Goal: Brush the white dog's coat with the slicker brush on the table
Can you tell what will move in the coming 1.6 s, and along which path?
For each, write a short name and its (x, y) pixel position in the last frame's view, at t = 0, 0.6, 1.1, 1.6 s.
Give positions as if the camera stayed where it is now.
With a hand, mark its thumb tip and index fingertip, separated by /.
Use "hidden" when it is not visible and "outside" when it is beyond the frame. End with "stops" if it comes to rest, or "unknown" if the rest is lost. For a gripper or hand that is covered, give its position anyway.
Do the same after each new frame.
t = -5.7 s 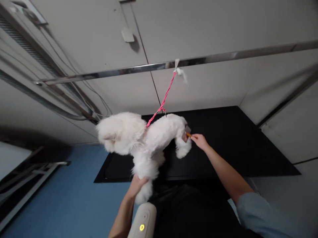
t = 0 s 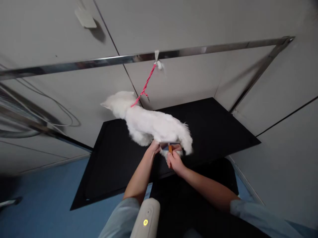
slicker brush with orange handle: (170, 150) (164, 161) (170, 163) (164, 161)
right hand: (165, 160)/(168, 165) (159, 162)/(162, 167) (162, 163)/(166, 168) (158, 166)/(163, 170)

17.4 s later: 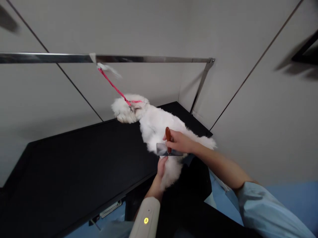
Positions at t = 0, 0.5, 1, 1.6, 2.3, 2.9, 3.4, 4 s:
slicker brush with orange handle: (169, 146) (163, 134) (164, 132) (162, 145) (175, 115) (174, 117) (170, 140) (181, 131)
left hand: (169, 153)/(170, 149) (171, 153)/(165, 144) unknown
right hand: (170, 132)/(169, 129) (167, 133)/(167, 131) (169, 133)/(168, 130) (169, 136)/(169, 133) (171, 128)/(171, 127) (171, 129)/(171, 129) (173, 140)/(173, 137) (177, 141)/(177, 138)

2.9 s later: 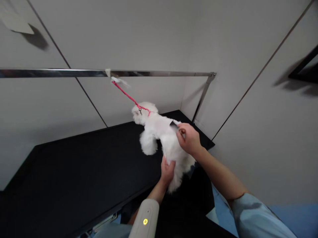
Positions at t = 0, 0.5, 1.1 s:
slicker brush with orange handle: (176, 128) (172, 151) (182, 142)
small white dog: (162, 134) (161, 137) (161, 142)
left hand: (175, 160)/(169, 152) (175, 166)/(169, 158) (169, 163)/(169, 159)
right hand: (173, 140)/(173, 139) (174, 150)/(174, 148) (179, 152)/(179, 149)

